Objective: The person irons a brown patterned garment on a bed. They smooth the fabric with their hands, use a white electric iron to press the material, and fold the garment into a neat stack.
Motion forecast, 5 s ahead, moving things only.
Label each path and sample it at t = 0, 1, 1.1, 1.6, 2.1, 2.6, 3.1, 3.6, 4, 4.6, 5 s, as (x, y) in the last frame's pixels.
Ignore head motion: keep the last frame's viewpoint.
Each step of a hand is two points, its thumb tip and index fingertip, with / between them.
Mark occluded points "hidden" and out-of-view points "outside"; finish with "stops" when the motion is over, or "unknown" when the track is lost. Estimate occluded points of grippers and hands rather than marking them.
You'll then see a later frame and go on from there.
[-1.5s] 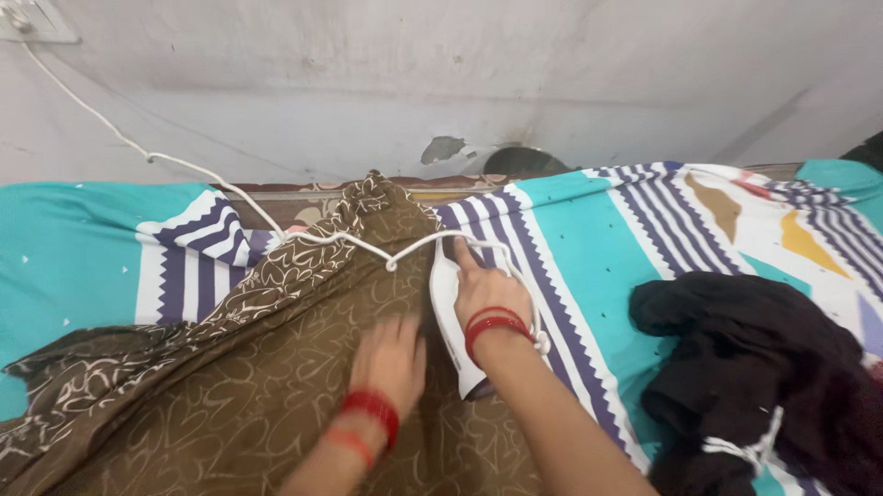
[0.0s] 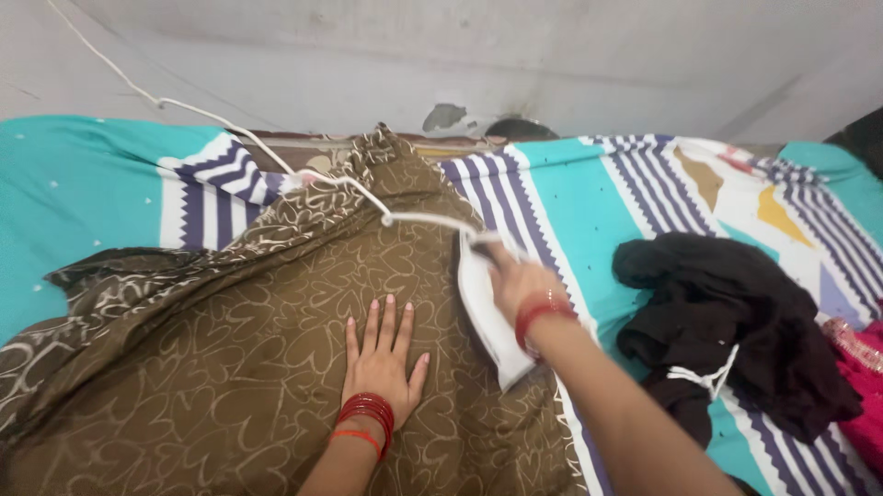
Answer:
white electric iron: (497, 306) (377, 279) (373, 278) (362, 470) (301, 389) (283, 341) outside (217, 386) (197, 384) outside (96, 442)
brown heart-patterned garment: (297, 358) (252, 363) (257, 366) (273, 391) (252, 400) (250, 386) (251, 415) (263, 413) (268, 404) (275, 406) (290, 388)
left hand: (424, 356)/(408, 304) (262, 377)/(235, 327) (264, 379)/(241, 329) (238, 400)/(223, 346) (170, 430)/(136, 362) (179, 432)/(143, 354) (92, 467)/(81, 422) (68, 456)/(73, 413) (60, 477)/(64, 405) outside outside
right hand: (492, 271)/(489, 243) (358, 235)/(361, 203) (355, 239)/(359, 209) (335, 441)/(327, 387) (275, 347)/(277, 303) (252, 301)/(251, 263) outside/(229, 447) (182, 347)/(184, 299) (156, 345)/(160, 298) outside/(92, 451) (45, 404)/(42, 349)

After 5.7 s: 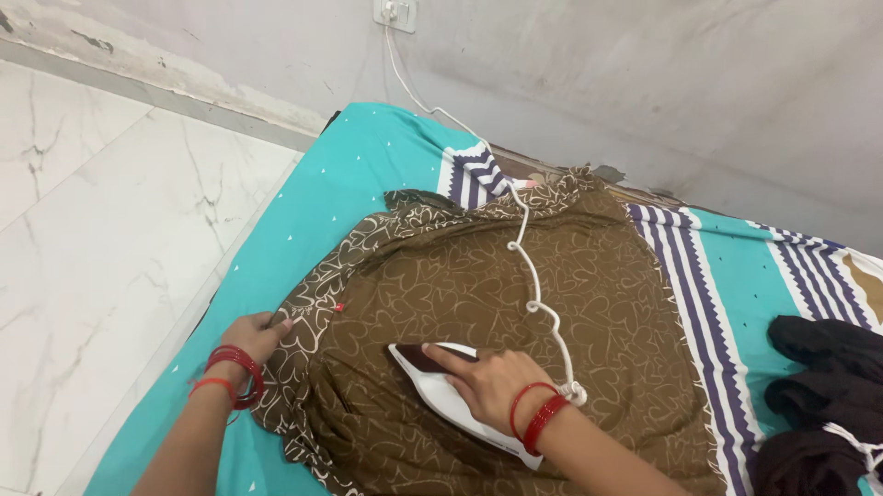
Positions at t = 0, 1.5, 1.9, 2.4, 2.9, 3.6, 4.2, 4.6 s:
white electric iron: (469, 400) (447, 354) (464, 321) (638, 291) (534, 242) (501, 224) (561, 248) (439, 215)
brown heart-patterned garment: (504, 344) (506, 341) (504, 324) (493, 288) (499, 267) (487, 284) stops
left hand: (290, 321)/(281, 324) (293, 340)/(277, 325) (299, 301)/(278, 315) (405, 200)/(385, 204) (390, 150)/(383, 144) (359, 201)/(345, 223) (354, 247)/(329, 242) (344, 238)/(337, 237)
right hand: (449, 381)/(429, 343) (428, 336)/(432, 304) (448, 303)/(448, 276) (637, 284)/(632, 252) (527, 235)/(525, 210) (484, 200)/(491, 177) (550, 239)/(550, 214) (424, 194)/(428, 182)

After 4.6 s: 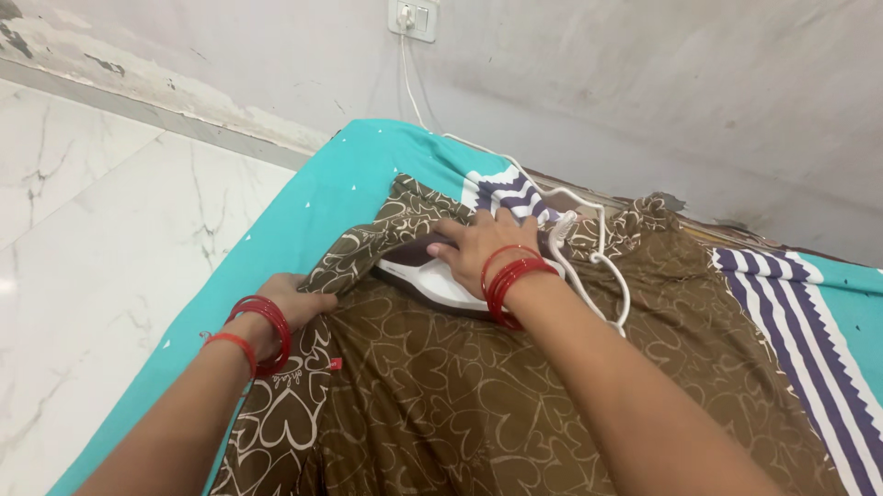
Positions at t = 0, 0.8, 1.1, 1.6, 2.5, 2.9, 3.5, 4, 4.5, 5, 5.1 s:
white electric iron: (453, 277) (659, 362) (495, 301) (554, 311) (461, 350) (439, 371) (520, 455) (465, 308) (497, 491) (528, 377) (528, 350)
brown heart-patterned garment: (510, 365) (511, 386) (514, 380) (523, 385) (531, 395) (551, 406) (555, 420) (532, 393) (531, 416) (524, 409) (512, 405)
left hand: (332, 299)/(326, 295) (324, 316)/(304, 296) (325, 314)/(298, 289) (335, 325)/(285, 294) (295, 379)/(290, 344) (291, 376)/(291, 355) (289, 389)/(282, 369) (297, 384)/(296, 373) (290, 386)/(288, 372) (387, 375)/(398, 313) (390, 374)/(398, 318)
right hand: (431, 249)/(439, 231) (651, 335)/(649, 309) (475, 279)/(486, 250) (530, 278)/(542, 251) (432, 322)/(451, 293) (407, 349)/(422, 310) (489, 442)/(501, 389) (433, 271)/(457, 252) (467, 494)/(481, 428) (507, 351)/(533, 321) (507, 309)/(534, 280)

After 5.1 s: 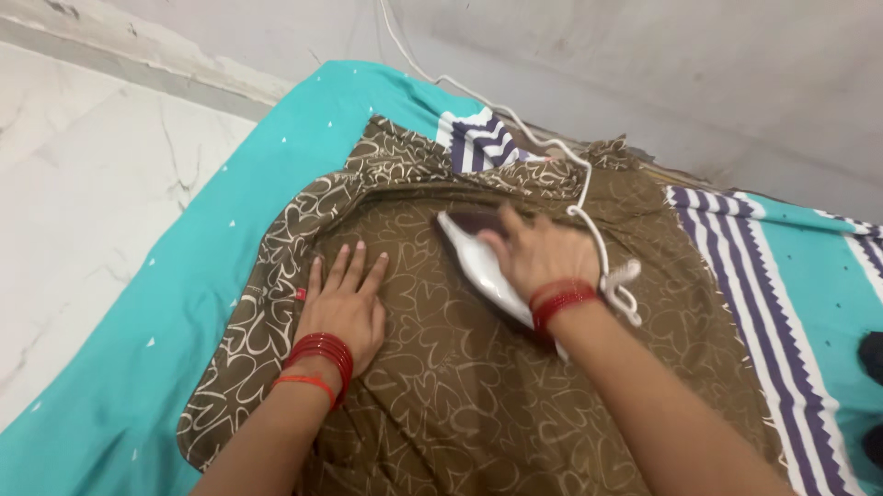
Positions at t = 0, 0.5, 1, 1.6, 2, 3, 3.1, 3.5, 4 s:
white electric iron: (504, 273) (498, 262) (473, 369) (405, 240) (394, 324) (518, 245) (515, 259) (565, 420) (586, 380)
brown heart-patterned garment: (490, 324) (486, 325) (491, 331) (492, 305) (506, 319) (478, 311) (480, 322) (472, 345) (460, 329)
left hand: (376, 299)/(382, 249) (371, 299)/(368, 254) (300, 317)/(299, 264) (308, 312)/(299, 275) (279, 304)/(265, 276) (317, 322)/(305, 284) (317, 326)/(305, 288) (331, 331)/(304, 293) (443, 324)/(438, 275)
right hand: (484, 234)/(510, 210) (476, 220)/(497, 206) (432, 363)/(466, 320) (370, 207)/(408, 193) (359, 313)/(401, 281) (490, 206)/(522, 186) (488, 230)/(517, 205) (536, 402)/(560, 355) (572, 334)/(577, 296)

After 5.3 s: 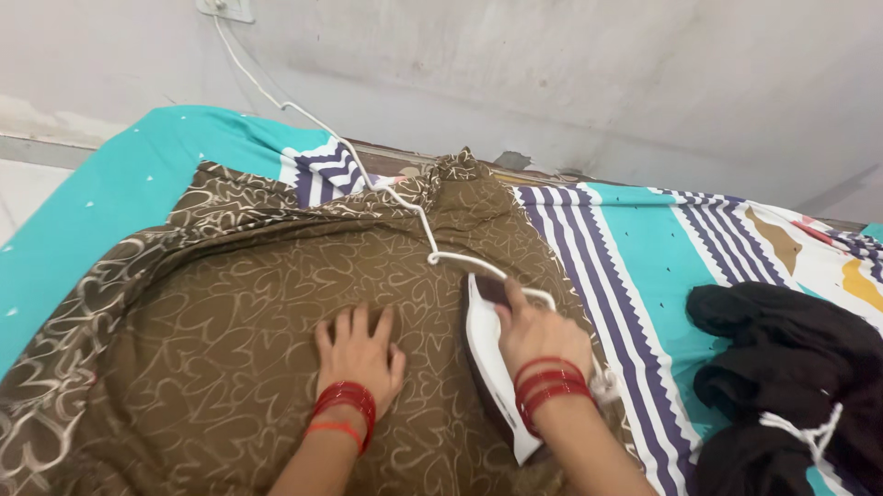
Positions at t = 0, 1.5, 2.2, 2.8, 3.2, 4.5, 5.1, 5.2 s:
white electric iron: (508, 361) (529, 305) (558, 331) (562, 291) (550, 264) (569, 305) (553, 426) (524, 403)
brown heart-patterned garment: (317, 338) (367, 280) (365, 289) (363, 284) (361, 286) (376, 316) (345, 348) (340, 351)
left hand: (393, 348)/(385, 304) (489, 184)/(490, 183) (487, 311)/(481, 269) (481, 316)/(477, 270) (481, 317)/(477, 271) (474, 328)/(466, 282) (336, 364)/(326, 314) (336, 365)/(325, 313)
right hand: (502, 310)/(513, 280) (526, 290)/(528, 262) (563, 291)/(565, 258) (561, 252)/(559, 227) (551, 224)/(551, 203) (565, 260)/(565, 242) (535, 397)/(513, 349) (504, 361)/(488, 318)

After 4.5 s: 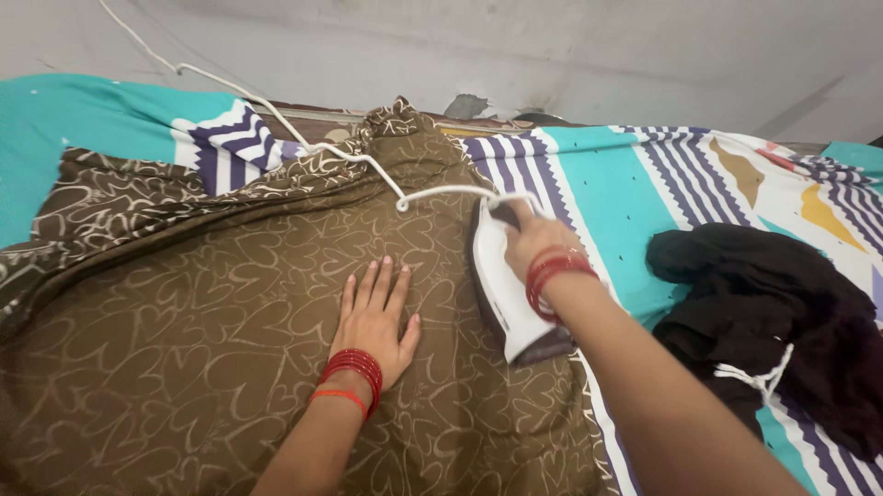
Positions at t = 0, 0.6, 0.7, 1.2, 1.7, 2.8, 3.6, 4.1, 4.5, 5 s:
white electric iron: (516, 280) (491, 428) (458, 406) (332, 275) (402, 430) (82, 487) outside outside outside outside
brown heart-patterned garment: (297, 317) (261, 359) (254, 365) (247, 353) (265, 379) (299, 381) (205, 492) (228, 467) (271, 419) (292, 388)
left hand: (413, 315)/(402, 265) (251, 379)/(233, 323) (250, 381)/(230, 323) (251, 379)/(222, 326) (194, 415)/(187, 368) outside outside outside outside outside
right hand: (508, 230)/(510, 208) (469, 399)/(446, 345) (433, 362)/(415, 313) (302, 230)/(296, 196) (368, 406)/(349, 353) outside/(33, 404) outside/(106, 459) outside outside outside

